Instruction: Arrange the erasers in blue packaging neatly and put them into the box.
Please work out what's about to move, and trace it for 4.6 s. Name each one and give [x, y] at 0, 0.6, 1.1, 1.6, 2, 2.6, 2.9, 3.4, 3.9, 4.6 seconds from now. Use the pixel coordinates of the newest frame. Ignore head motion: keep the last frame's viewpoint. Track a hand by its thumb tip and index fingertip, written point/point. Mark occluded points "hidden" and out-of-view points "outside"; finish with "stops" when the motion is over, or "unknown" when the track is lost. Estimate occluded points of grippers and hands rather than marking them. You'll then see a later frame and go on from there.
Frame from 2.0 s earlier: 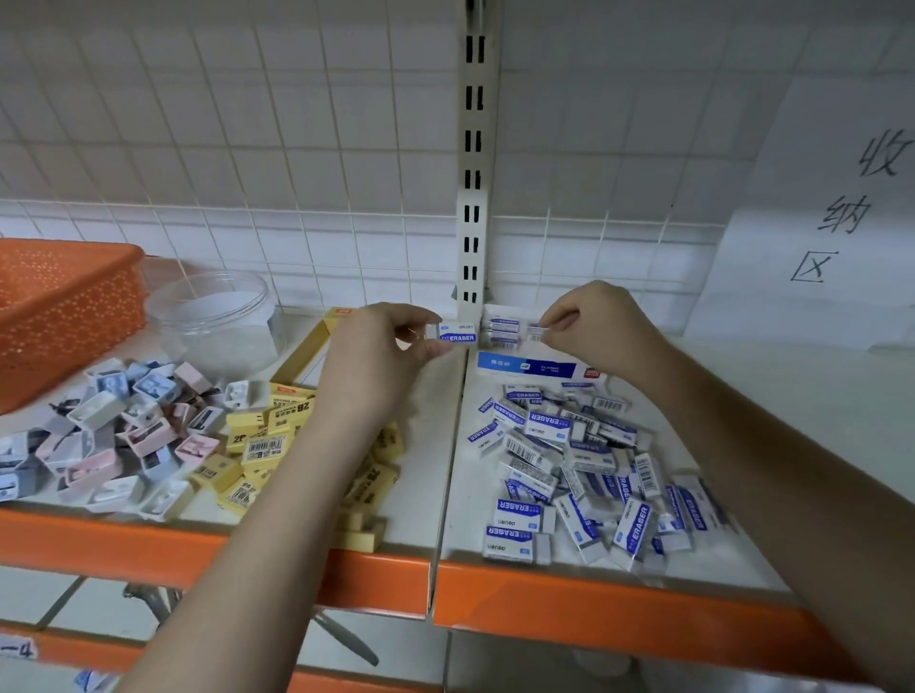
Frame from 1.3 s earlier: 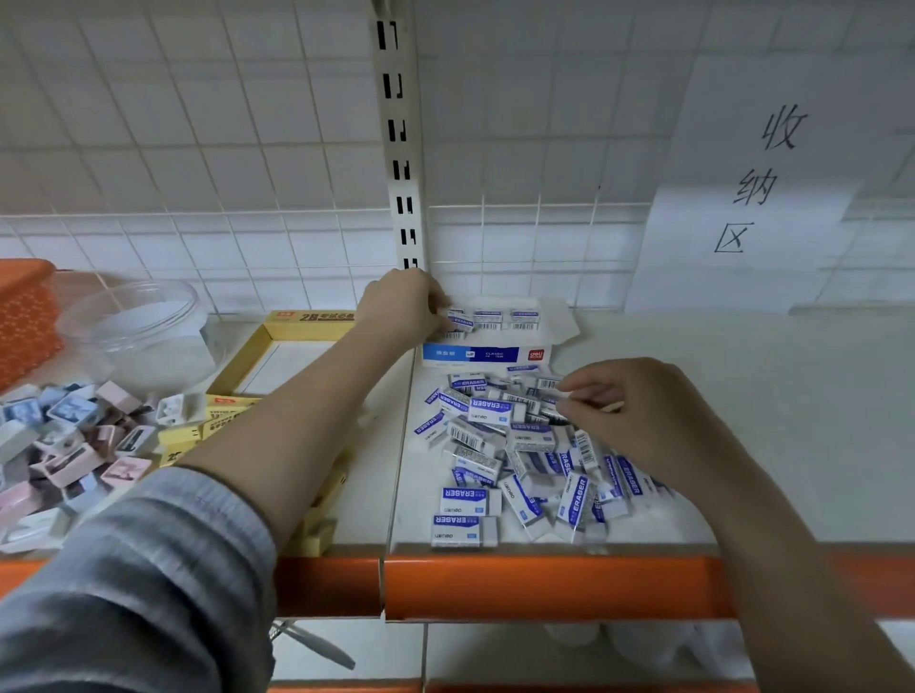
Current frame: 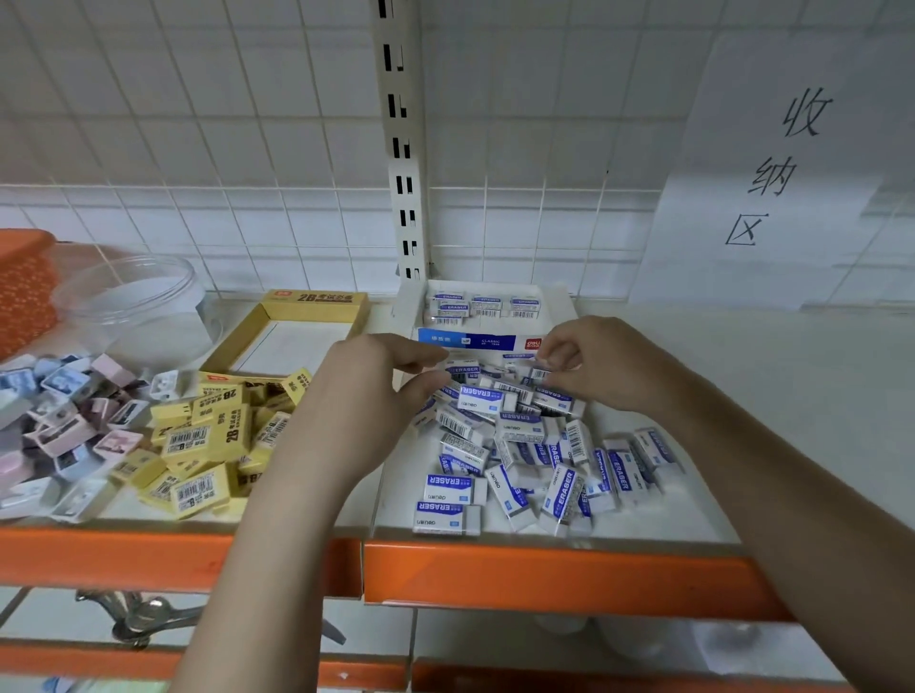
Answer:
white eraser in blue sleeve: [543, 373] [584, 343] [511, 306] [484, 315] [477, 314] [487, 316] [487, 316] hidden hidden hidden
white eraser in blue sleeve: [486, 402] [490, 400] [438, 359] [386, 348] [368, 342] [428, 307] [483, 271] [489, 310] stops
white eraser in blue sleeve: [526, 426] [526, 426] [526, 426] [526, 426] [526, 426] [526, 426] [526, 426] [526, 426] [527, 424] [545, 320]
left hand: [448, 367]/[449, 346] [485, 396]/[479, 379] [429, 355]/[431, 354] [396, 353]/[402, 331] [399, 348]/[373, 307] [436, 323]/[433, 291] [489, 286]/[489, 258] [490, 313]/[502, 294] [465, 303]/[488, 288] [471, 385]/[484, 366]
right hand: [540, 380]/[537, 360] [575, 351]/[573, 327] [507, 314]/[509, 297] [499, 316]/[491, 314] [482, 302]/[492, 327] [512, 302]/[508, 317] [554, 347]/[541, 342] [539, 432]/[529, 401] [520, 439]/[506, 401] [544, 337]/[538, 308]

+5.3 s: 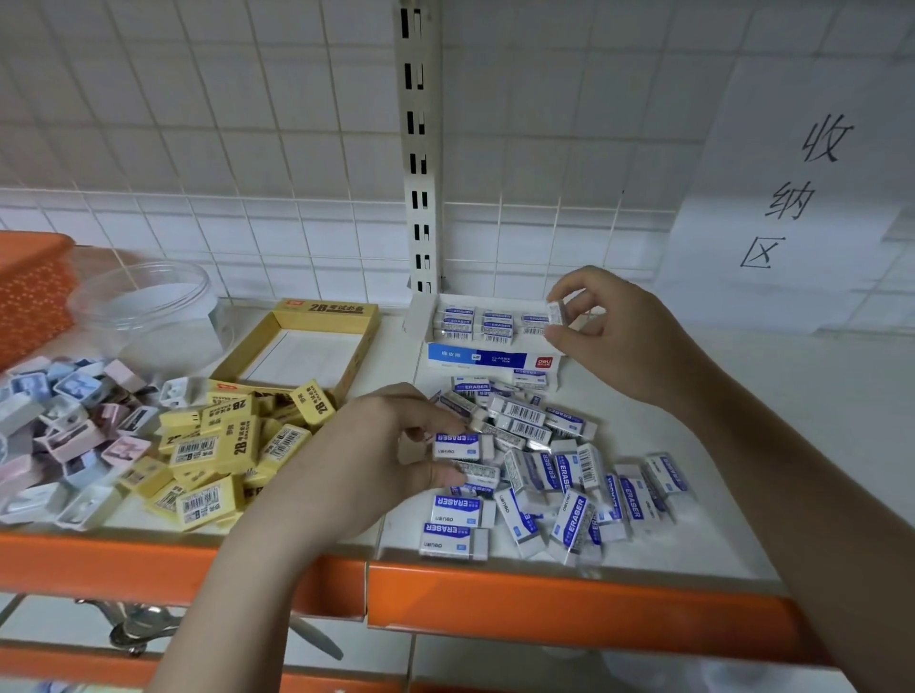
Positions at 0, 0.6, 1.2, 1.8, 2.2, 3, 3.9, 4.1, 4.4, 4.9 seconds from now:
white eraser in blue sleeve: [555, 314] [556, 326] [546, 317] [533, 328] [530, 326] [537, 330] hidden hidden hidden hidden
white eraser in blue sleeve: [462, 447] [455, 438] [438, 386] [430, 373] [425, 375] [509, 287] [538, 312] [540, 317] [541, 320] [541, 329]
white eraser in blue sleeve: [570, 423] [570, 423] [570, 423] [570, 423] [570, 423] [570, 423] [588, 409] [636, 375] [659, 366] [655, 364]
left hand: [472, 482]/[483, 427] [469, 473]/[471, 424] [452, 399]/[443, 379] [440, 389]/[429, 354] [439, 388]/[430, 360] [505, 290]/[492, 272] [540, 301]/[550, 294] [543, 304]/[560, 303] [540, 307]/[557, 306] [534, 338]/[555, 308]
right hand: [545, 322]/[548, 300] [547, 300]/[565, 319] [538, 324]/[546, 314] [546, 330]/[548, 328] [534, 329]/[533, 329] [574, 370]/[567, 369] [577, 416]/[574, 405] [622, 380]/[628, 368] [643, 374]/[650, 360] [637, 368]/[647, 355]

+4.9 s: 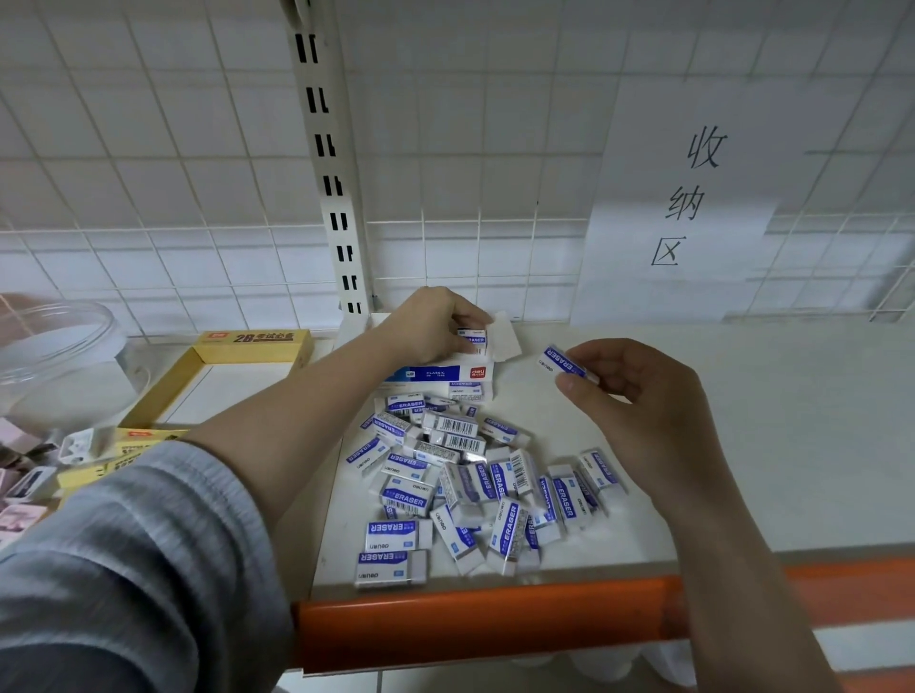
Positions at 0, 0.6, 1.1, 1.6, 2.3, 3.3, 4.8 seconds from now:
white eraser in blue sleeve: [568, 366] [566, 376] [540, 372] [535, 367] [502, 370] [382, 346] [382, 355]
white eraser in blue sleeve: hidden hidden [411, 405] [410, 409] [375, 424] [317, 453] [360, 295]
left hand: [469, 349]/[487, 318] [455, 342]/[463, 325] [435, 330]/[453, 325] [411, 395]/[428, 380] [357, 431]/[375, 407] [317, 472]/[319, 427] [355, 286]/[352, 272]
right hand: [557, 370]/[562, 357] [557, 380]/[560, 344] [529, 379]/[534, 359] [521, 361]/[537, 314] [493, 353]/[499, 328] [381, 348]/[397, 344] [445, 369]/[437, 364]

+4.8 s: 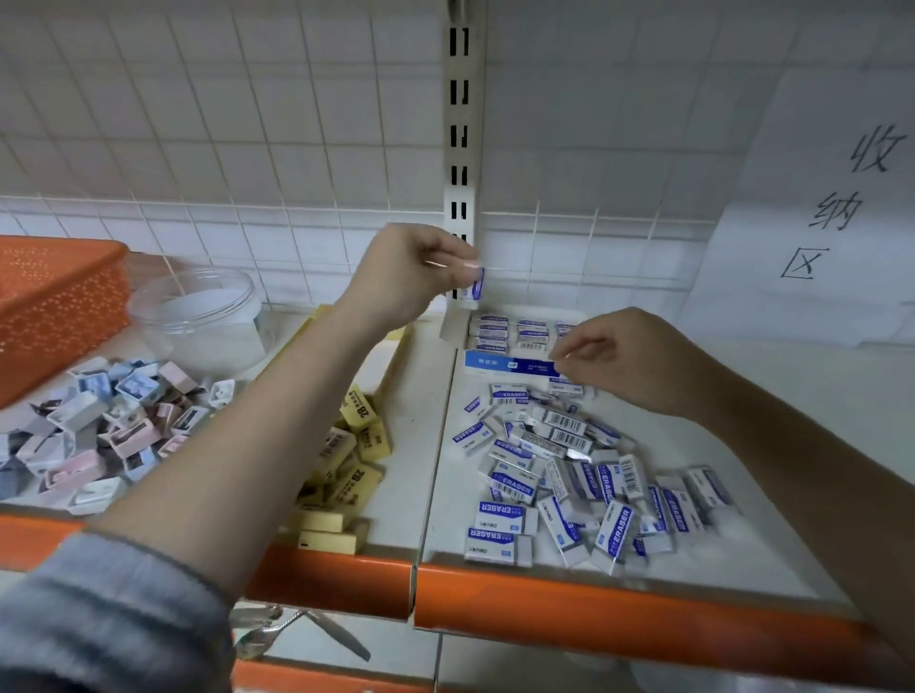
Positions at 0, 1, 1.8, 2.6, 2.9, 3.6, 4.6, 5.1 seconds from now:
white eraser in blue sleeve: [475, 283] [489, 339] [491, 341] [492, 341] [492, 341] [492, 341] [492, 341] hidden
white eraser in blue sleeve: [563, 421] [570, 412] [594, 388] [691, 378] [686, 361] [536, 343] stops
white eraser in blue sleeve: hidden hidden hidden hidden [570, 404] [482, 419] [455, 368] [517, 310]
left hand: [474, 275]/[473, 261] [487, 326]/[499, 321] [508, 334]/[512, 324] [568, 413]/[574, 403] [559, 399]/[569, 387] [468, 423]/[482, 422] [462, 386]/[449, 342] [500, 301]/[507, 298]
right hand: [553, 364]/[545, 358] [557, 430]/[554, 387] [600, 395]/[588, 373] [686, 388]/[703, 357] [681, 372]/[698, 345] [533, 353]/[537, 337] [559, 329]/[551, 337] [581, 417]/[569, 407]

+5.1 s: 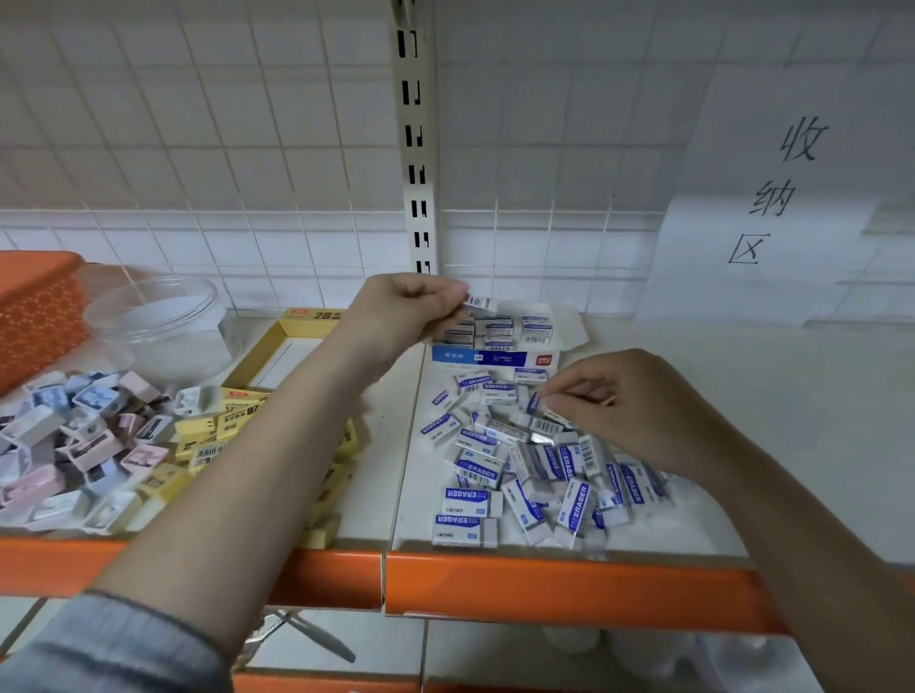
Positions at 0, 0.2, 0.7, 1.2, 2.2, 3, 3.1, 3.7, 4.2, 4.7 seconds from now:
white eraser in blue sleeve: [478, 303] [488, 293] [492, 313] [500, 337] stops
white eraser in blue sleeve: [548, 427] [548, 427] [572, 443] [630, 402] [612, 407] [606, 390] [601, 385] [578, 327] [533, 333] [531, 334]
white eraser in blue sleeve: hidden hidden hidden [477, 468] [477, 468] [477, 468] [477, 468] [477, 468] [477, 469] [461, 448]
left hand: [460, 294]/[467, 292] [473, 284]/[486, 266] [492, 293]/[505, 284] [510, 323]/[522, 315] [497, 346]/[500, 324] [473, 331]/[489, 317] [467, 327]/[487, 321] [466, 430]/[479, 417] [475, 466]/[478, 413] [452, 454]/[458, 430]
right hand: [542, 403]/[530, 393] [555, 405]/[542, 399] [547, 453]/[549, 422] [594, 395]/[604, 374] [595, 387]/[600, 381] [612, 376]/[609, 363] [611, 373]/[606, 357] [580, 338]/[576, 311] [533, 331]/[541, 330] [538, 332]/[535, 319]

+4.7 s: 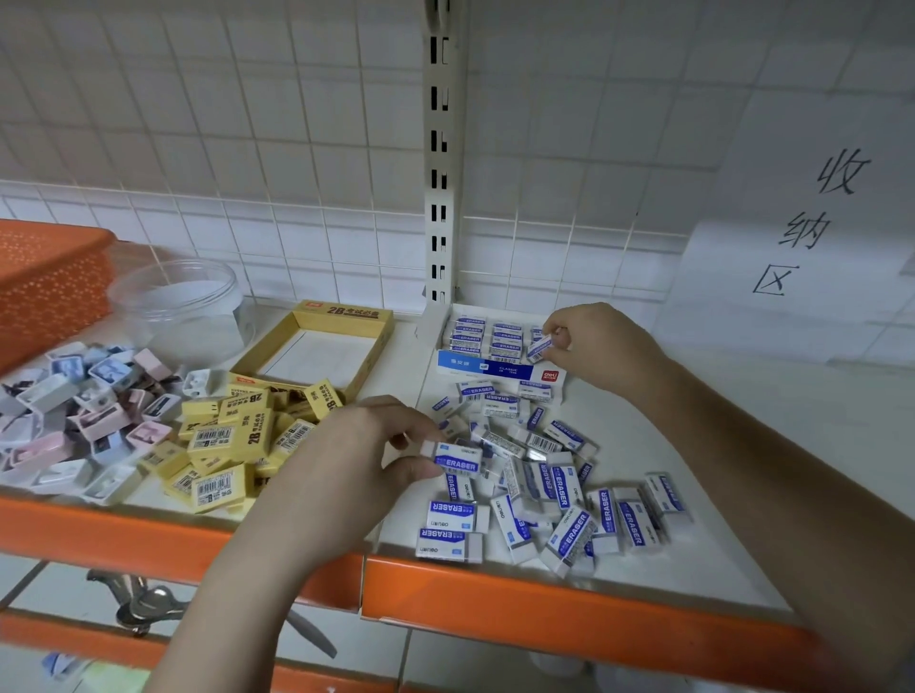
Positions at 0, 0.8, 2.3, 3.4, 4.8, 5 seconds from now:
white eraser in blue sleeve: [455, 457] [434, 402] [492, 318] hidden hidden hidden
white eraser in blue sleeve: hidden hidden hidden hidden [514, 334] [522, 315]
left hand: [444, 462]/[453, 438] [424, 421]/[419, 399] [487, 325]/[479, 310] [530, 353]/[531, 347] [409, 410]/[419, 398] [443, 427]/[436, 396]
right hand: [547, 346]/[546, 332] [544, 357]/[542, 351] [561, 401]/[565, 384] [636, 392]/[652, 384] [507, 342]/[506, 320] [506, 320]/[511, 292]

